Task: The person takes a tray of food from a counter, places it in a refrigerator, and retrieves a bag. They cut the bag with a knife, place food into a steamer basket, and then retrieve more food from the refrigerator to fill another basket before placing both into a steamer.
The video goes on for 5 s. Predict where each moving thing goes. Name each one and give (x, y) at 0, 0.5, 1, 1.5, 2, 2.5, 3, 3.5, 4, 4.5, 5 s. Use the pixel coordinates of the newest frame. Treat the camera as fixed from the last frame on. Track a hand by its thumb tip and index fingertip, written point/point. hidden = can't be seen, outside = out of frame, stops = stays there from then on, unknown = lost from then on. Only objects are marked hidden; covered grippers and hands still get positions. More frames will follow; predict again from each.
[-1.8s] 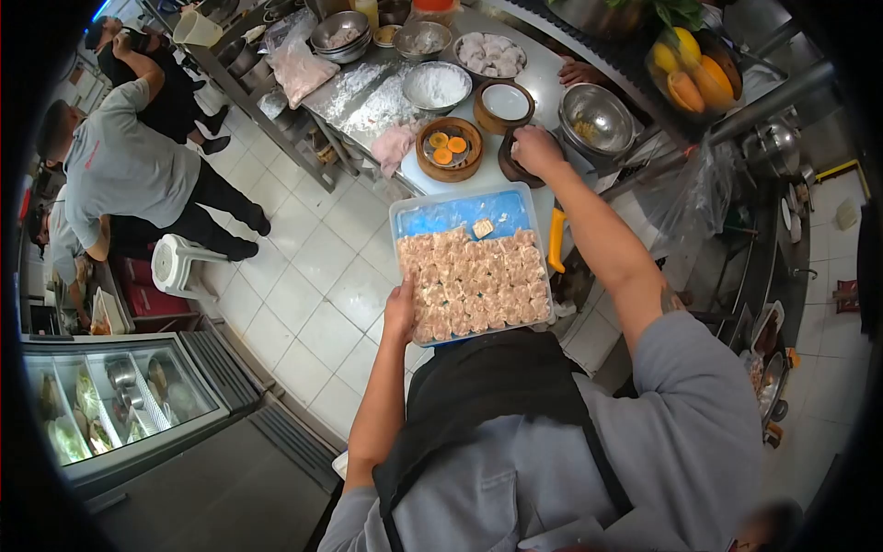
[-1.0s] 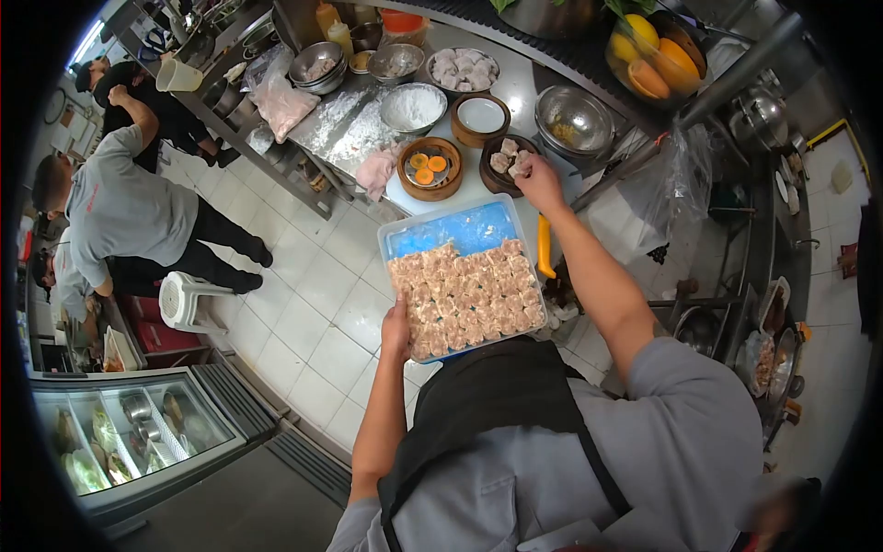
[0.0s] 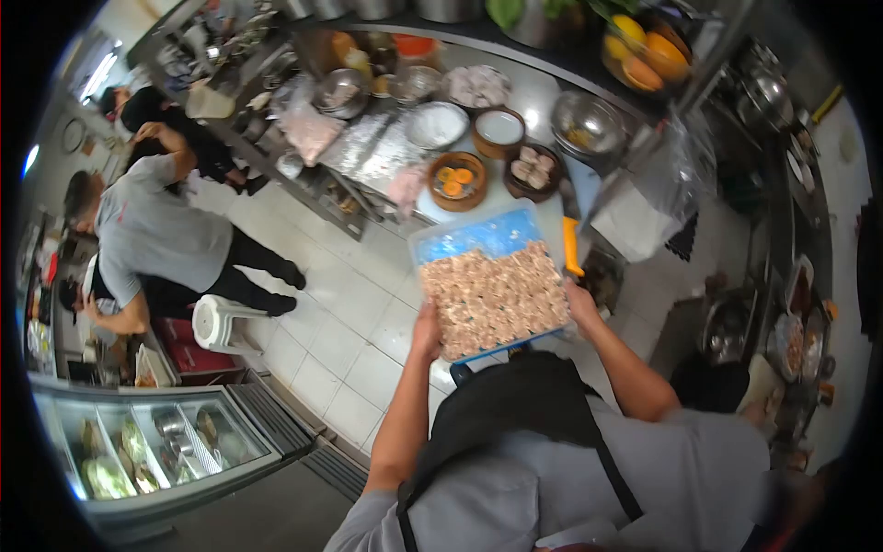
clear plastic tray of dumplings: (491, 283) (461, 291) (373, 422) (370, 496) (420, 541) outside outside outside hidden hidden hidden
blue plastic lid: (491, 283) (503, 252) (298, 400) (365, 496) (425, 542) outside outside outside outside stops
left hand: (430, 298)/(443, 296) (397, 325)/(417, 315) (309, 439)/(311, 419) (379, 539)/(371, 520) outside outside outside outside outside outside outside
right hand: (568, 281)/(559, 290) (573, 270)/(570, 272) (376, 392)/(363, 399) (370, 450)/(352, 423) (406, 486)/(394, 479) outside/(423, 543) outside outside outside outside outside

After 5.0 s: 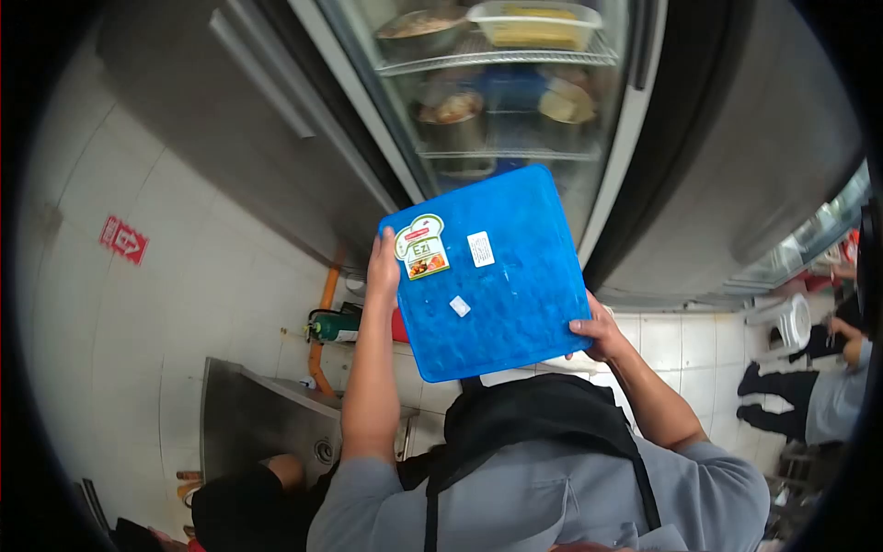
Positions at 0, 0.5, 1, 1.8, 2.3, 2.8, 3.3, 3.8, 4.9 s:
clear plastic tray of dumplings: hidden hidden hidden (188, 102) (209, 65) hidden hidden hidden hidden
blue plastic lid: (486, 273) (466, 279) (419, 274) (204, 61) (219, 37) hidden hidden hidden hidden
stainless steel freezer door: (241, 138) (215, 172) (181, 157) (143, 245) (161, 274) (204, 286) stops
left hand: (388, 229)/(407, 226) (282, 155)/(273, 151) (248, 213)/(254, 223) (157, 369)/(160, 360) (161, 380)/(165, 373) (301, 270)/(299, 263) (322, 210)/(319, 208) (325, 210)/(320, 205) (324, 203)/(321, 203)
right hand: (574, 326)/(560, 286) (547, 365)/(540, 327) (512, 383)/(509, 329) (208, 56)/(215, 56) (233, 51)/(236, 32) (332, 281)/(328, 261) (555, 448)/(562, 450) (496, 434)/(506, 439) (475, 398)/(489, 394)

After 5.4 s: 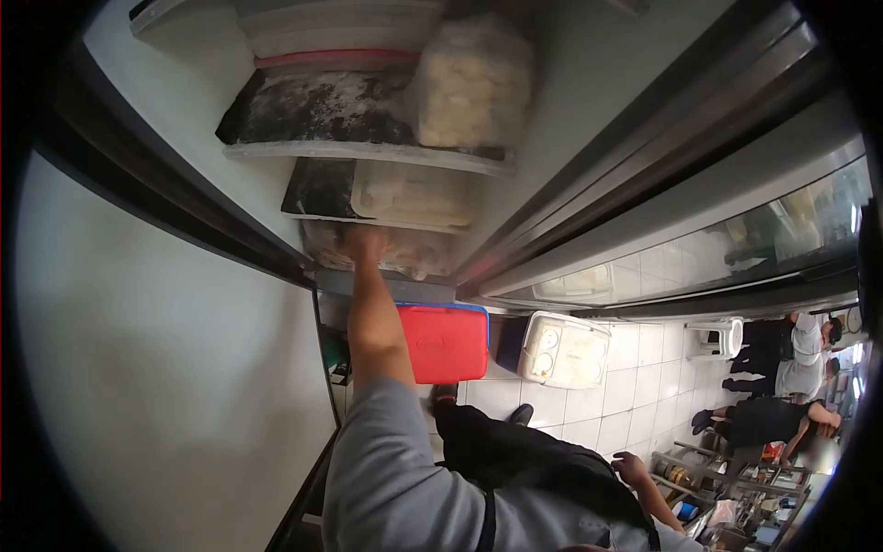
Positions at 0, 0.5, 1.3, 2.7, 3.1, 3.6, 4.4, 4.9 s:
stainless steel freezer door: (172, 373) (172, 373) (117, 315) (402, 108) hidden hidden hidden hidden
small clear plastic bag: hidden (326, 244) (577, 379) (692, 461) (711, 476) (712, 509) outside outside
marinated meat clump: hidden (326, 244) (577, 379) (690, 461) (710, 476) (710, 509) outside outside
left hand: (380, 228)/(367, 220) (320, 247)/(315, 258) (284, 508)/(279, 502) (503, 283)/(489, 261) (591, 311)/(582, 304) (711, 513)/(708, 506) outside outside
right hand: (612, 465)/(614, 459) (610, 449)/(606, 448) (578, 398)/(575, 381) (699, 463)/(694, 453) (713, 484)/(714, 469) (714, 512)/(715, 508) outside outside

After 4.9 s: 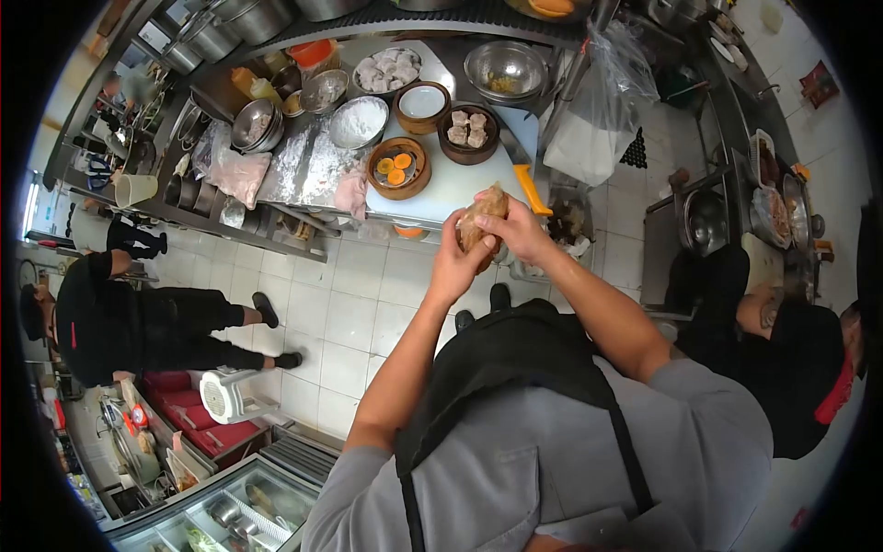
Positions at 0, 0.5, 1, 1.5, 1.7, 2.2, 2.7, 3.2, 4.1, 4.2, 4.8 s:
small clear plastic bag: (481, 222) (469, 203) (484, 186) (483, 192) (480, 198) (468, 194) (463, 199) (458, 199) (448, 182) (461, 179) (464, 179)
marinated meat clump: (479, 229) (469, 212) (484, 193) (483, 194) (479, 199) (468, 194) (463, 199) (458, 199) (448, 182) (465, 178) (467, 179)
knife with orange handle: (521, 167) (521, 167) (521, 167) (521, 167) (521, 167) (521, 167) (532, 161) (522, 200) (526, 201) (516, 193) (525, 182)
left hand: (488, 241)/(472, 216) (487, 204)/(471, 181) (490, 191)/(484, 185) (477, 178)/(469, 180) (483, 186)/(485, 187) (488, 204)/(485, 198) (475, 186)/(465, 183) (474, 171)/(472, 170) (472, 146)/(469, 146) (466, 157)/(462, 158) (463, 163)/(462, 164)
right hand: (478, 220)/(475, 202) (477, 192)/(474, 172) (498, 173)/(503, 155) (513, 180)/(505, 179) (513, 187)/(504, 191) (503, 188)/(498, 203) (539, 193)/(546, 176) (518, 208)/(517, 212) (502, 216)/(501, 223) (493, 208)/(492, 215) (495, 205)/(497, 214)

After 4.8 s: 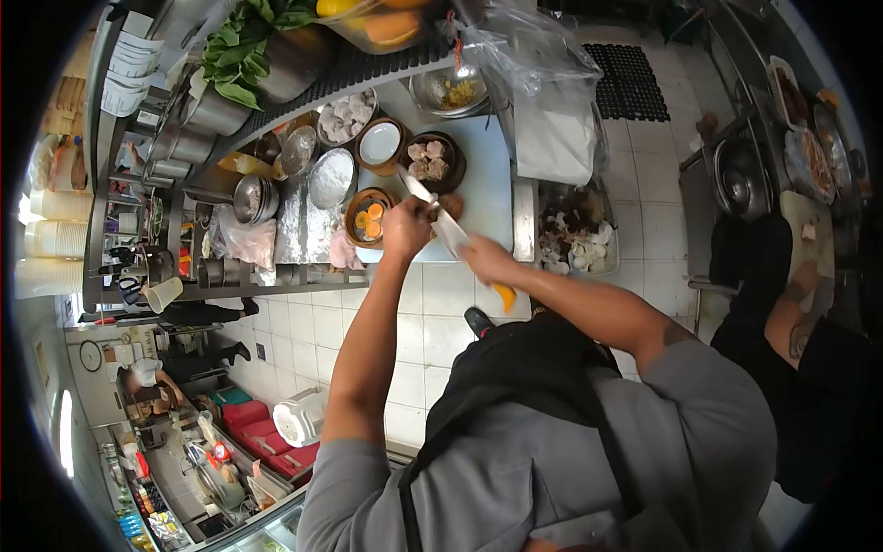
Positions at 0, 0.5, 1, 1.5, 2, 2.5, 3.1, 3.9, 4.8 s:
small clear plastic bag: (447, 207) (433, 221) (433, 221) (433, 227) (407, 210) (371, 145) (378, 132) (391, 138) (385, 139)
marinated meat clump: (450, 206) (436, 218) (436, 218) (435, 227) (409, 214) (375, 153) (379, 135) (393, 147) (387, 150)
knife with orange handle: (457, 240) (531, 244) (482, 187) (491, 198) stops
left hand: (421, 208)/(422, 208) (381, 237)/(382, 236) (387, 258)/(385, 253) (402, 235)/(411, 232) (383, 231)/(388, 219) (333, 161)/(336, 149) (339, 149)/(336, 127) (341, 132)/(343, 130) (347, 133)/(346, 138)
right hand: (459, 248)/(468, 253) (542, 260)/(534, 226) (492, 214)/(495, 189) (433, 206)/(444, 211) (400, 192)/(402, 183) (369, 123)/(375, 120) (375, 123)/(378, 109) (393, 114)/(398, 115) (364, 122)/(375, 118)

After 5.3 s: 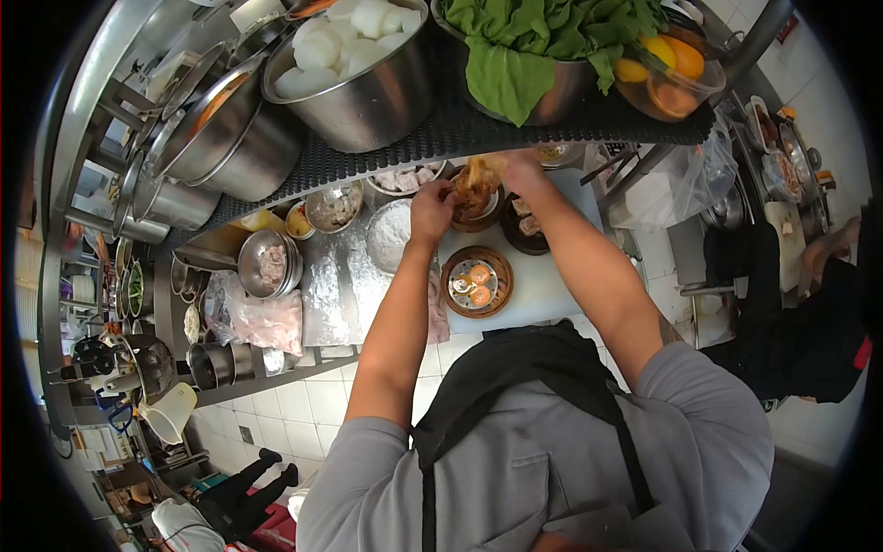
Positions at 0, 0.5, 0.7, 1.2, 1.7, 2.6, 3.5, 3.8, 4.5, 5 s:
small clear plastic bag: (480, 177) (486, 171) (478, 178) (501, 172) (548, 191) hidden hidden hidden hidden hidden
left hand: (455, 194)/(448, 185) (452, 190)/(451, 185) (450, 188)/(451, 183) (485, 181)/(472, 172) (496, 196)/(491, 177) (458, 193)/(454, 177) (452, 171)/(450, 157) (459, 196)/(455, 175) (455, 195)/(461, 178) (460, 204)/(466, 185)
right hand: (498, 142)/(489, 144) (499, 160)/(498, 165) (489, 168)/(493, 171) (513, 158)/(506, 158) (568, 185)/(561, 176) (622, 253)/(622, 249) (489, 196)/(494, 176) (489, 192)/(498, 175) (491, 169)/(490, 167) (485, 169)/(479, 168)

